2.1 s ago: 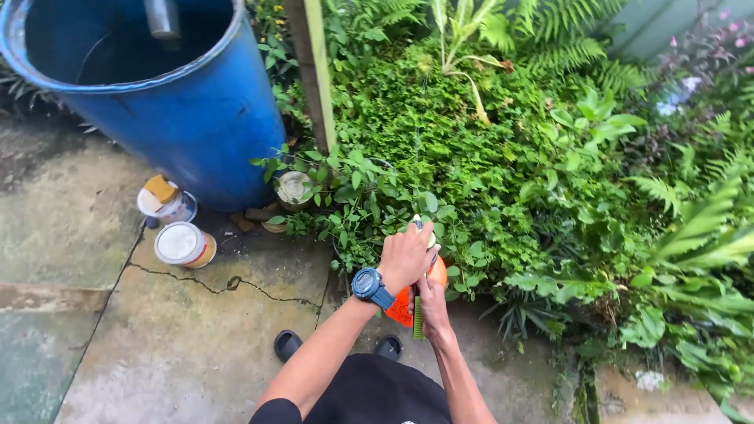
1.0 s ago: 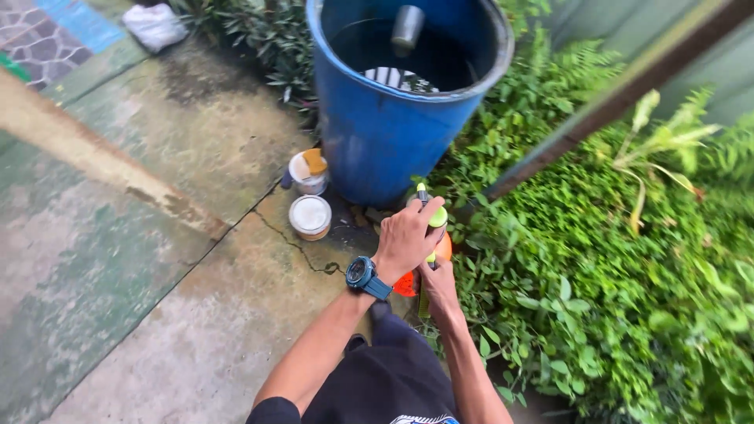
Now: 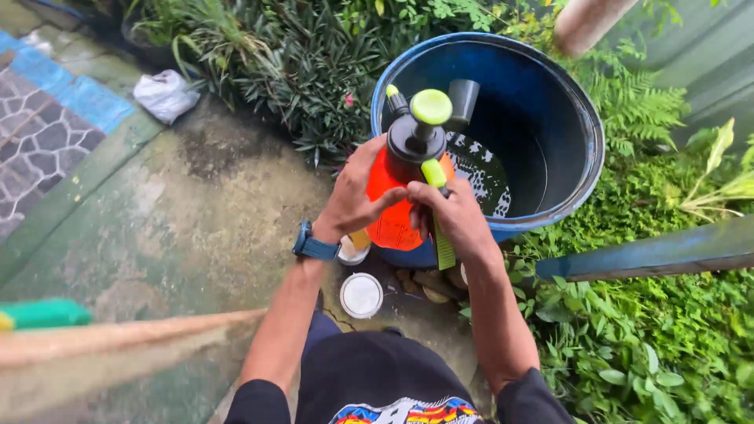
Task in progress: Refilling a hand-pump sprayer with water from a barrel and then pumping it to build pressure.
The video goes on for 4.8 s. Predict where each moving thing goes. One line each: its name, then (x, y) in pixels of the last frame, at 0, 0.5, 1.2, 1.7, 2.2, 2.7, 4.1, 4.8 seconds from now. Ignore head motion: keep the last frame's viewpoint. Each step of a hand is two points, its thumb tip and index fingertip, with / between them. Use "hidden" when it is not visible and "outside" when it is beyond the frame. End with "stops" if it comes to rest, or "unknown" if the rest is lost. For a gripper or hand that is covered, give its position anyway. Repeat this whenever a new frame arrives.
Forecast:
orange sprayer bottle: (398, 200) (363, 103) (372, 69) (376, 43) (380, 46) (390, 36) (403, 28) (399, 20)
black and green sprayer pump head: (417, 137) (383, 46) (392, 21) outside outside outside outside outside
left hand: (411, 193)/(396, 134) (373, 114)/(367, 60) (381, 99)/(380, 28) (386, 75)/(407, 11) (391, 75)/(410, 5) (400, 71)/(423, 7) (409, 66)/(438, 1) (399, 57)/outside
right hand: (406, 190)/(408, 218) (358, 83)/(354, 107) (369, 44)/(386, 66) (375, 7)/(388, 33) (395, 15)/(428, 21) (395, 20)/(439, 15) (408, 20)/outside (409, 13)/outside

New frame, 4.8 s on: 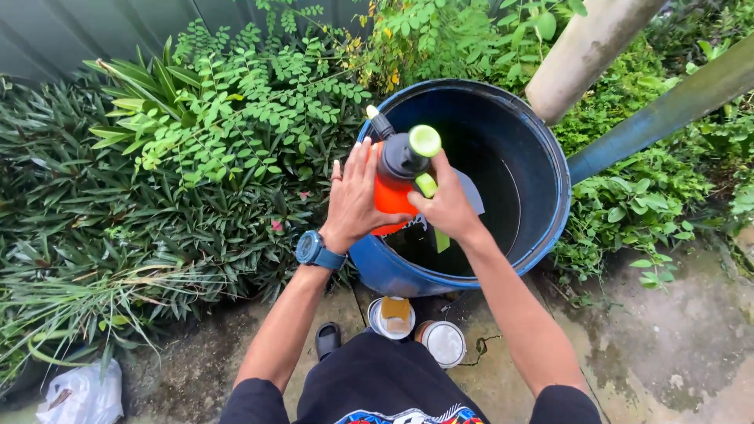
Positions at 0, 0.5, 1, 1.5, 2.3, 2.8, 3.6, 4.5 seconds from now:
orange sprayer bottle: (392, 197) (382, 208) (378, 208) (372, 217) (372, 229) (374, 220) (379, 222) (388, 228)
black and green sprayer pump head: (404, 154) (393, 161) (377, 165) (393, 161) (393, 170) (407, 169) (405, 169) (401, 170)
left hand: (413, 219)/(375, 147) (391, 230)/(381, 149) (403, 228)/(361, 150) (356, 210)/(353, 174) (383, 234)/(367, 180) (361, 221)/(348, 164) (350, 203)/(357, 179) (405, 249)/(375, 172)
right hand: (412, 192)/(408, 136) (409, 198)/(403, 145) (390, 204)/(391, 141) (404, 198)/(417, 148) (400, 209)/(415, 158) (414, 208)/(428, 160) stops

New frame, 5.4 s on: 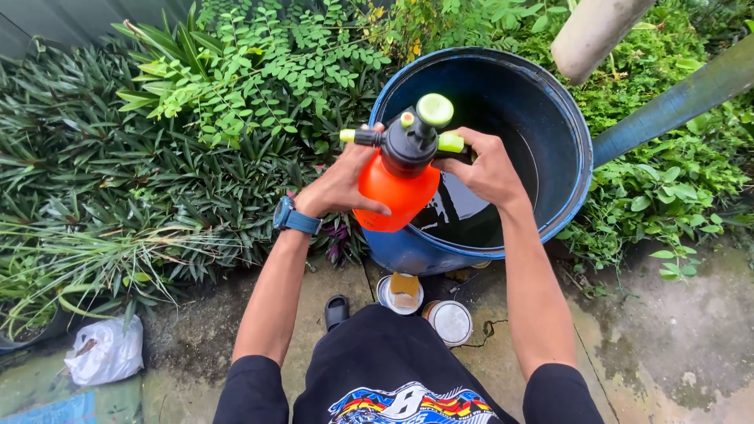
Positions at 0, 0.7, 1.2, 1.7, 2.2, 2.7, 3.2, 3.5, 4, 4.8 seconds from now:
black and green sprayer pump head: (411, 139) (413, 125) (411, 121) (418, 121) (413, 121) (423, 122) (416, 123) (418, 125) (413, 134) (415, 128)
left hand: (393, 219)/(388, 142) (377, 208)/(367, 121) (403, 206)/(368, 125) (401, 215)/(369, 132) (423, 214)/(383, 136) (369, 166)/(372, 142) (380, 213)/(380, 124) (389, 198)/(369, 137) (389, 217)/(393, 133) (421, 195)/(395, 132)
right hand: (433, 162)/(435, 145) (429, 161)/(435, 149) (423, 157)/(433, 148) (428, 158)/(438, 148) (422, 159)/(431, 149) (425, 158)/(436, 149) (425, 161)/(434, 151) (424, 162)/(434, 153) (424, 174)/(432, 160) (430, 165)/(438, 150)

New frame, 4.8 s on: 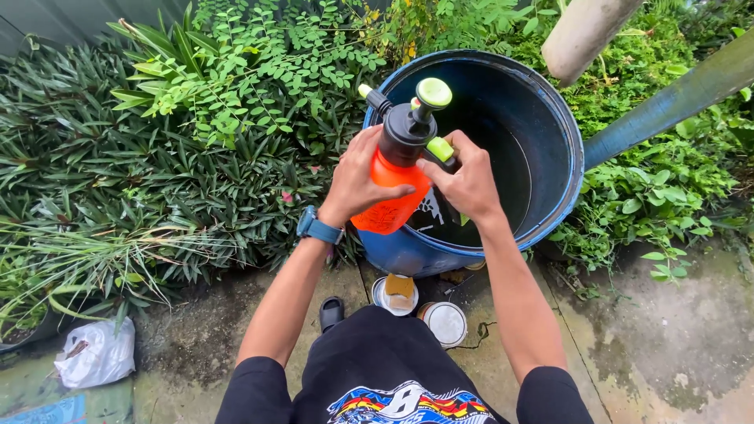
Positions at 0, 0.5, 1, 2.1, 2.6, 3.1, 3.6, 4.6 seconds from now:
orange sprayer bottle: (390, 191) (381, 189) (401, 190) (402, 190) (403, 185) stops
black and green sprayer pump head: (410, 126) (395, 130) (416, 131) (421, 127) (606, 55) (584, 59) (389, 91) (366, 104)
left hand: (416, 193)/(390, 131) (396, 197)/(376, 134) (414, 221)/(387, 138) (430, 177)/(392, 136) (426, 171)/(403, 139) (423, 173)/(396, 138) (423, 185)/(401, 142) (431, 183)/(392, 94)
right hand: (425, 163)/(433, 149) (416, 151)/(420, 134) (434, 158)/(440, 144) (436, 156)/(441, 152) (610, 103)/(618, 101) (581, 106)/(601, 99) (412, 117)/(416, 99) (405, 127)/(395, 105)

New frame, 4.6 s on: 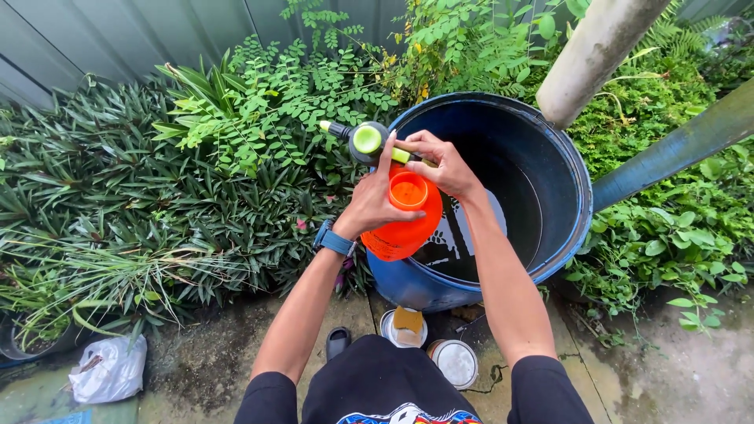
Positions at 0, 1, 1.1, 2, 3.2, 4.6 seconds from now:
orange sprayer bottle: (403, 217) (393, 214) (395, 213) (390, 181) (399, 127) (402, 123)
black and green sprayer pump head: (369, 143) (338, 159) (335, 158) (332, 138) (350, 83) (353, 77)
translucent plastic measuring cup: (413, 165) (413, 165) (413, 165) (416, 147) hidden (457, 207)
left hand: (428, 218)/(393, 134) (412, 204)/(372, 151) (412, 201)/(370, 152) (406, 172)/(362, 130) (411, 131)/(382, 84) (414, 128)/(380, 78)
right hand: (405, 165)/(397, 145) (424, 159)/(422, 152) (425, 164)/(422, 156) (412, 161)/(397, 175) (398, 158)/(409, 148) (452, 226)/(467, 203)

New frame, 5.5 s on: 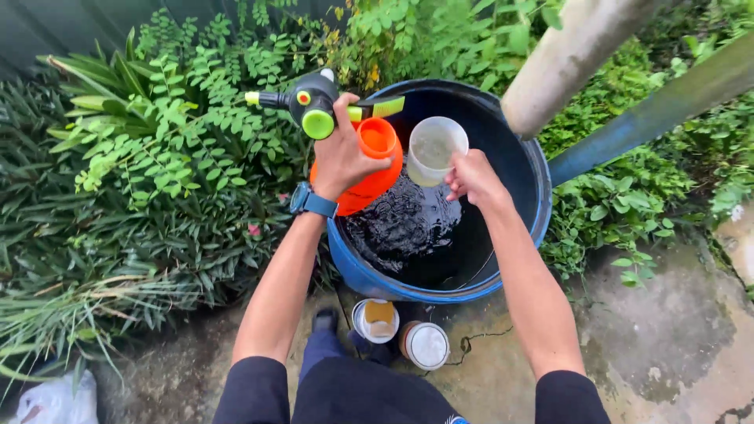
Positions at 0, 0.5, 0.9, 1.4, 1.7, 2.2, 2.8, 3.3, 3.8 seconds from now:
translucent plastic measuring cup: (435, 151) (437, 120) (420, 114) (425, 103) (430, 102) (429, 90) (421, 79) (411, 78) (436, 201)
right hand: (451, 162)/(445, 167) (459, 134)/(454, 135) (441, 131)/(458, 107) (456, 115)/(474, 80) (455, 112)/(473, 76) (446, 106)/(467, 64) (437, 108)/(452, 60) (429, 114)/(438, 71) (453, 206)/(462, 187)

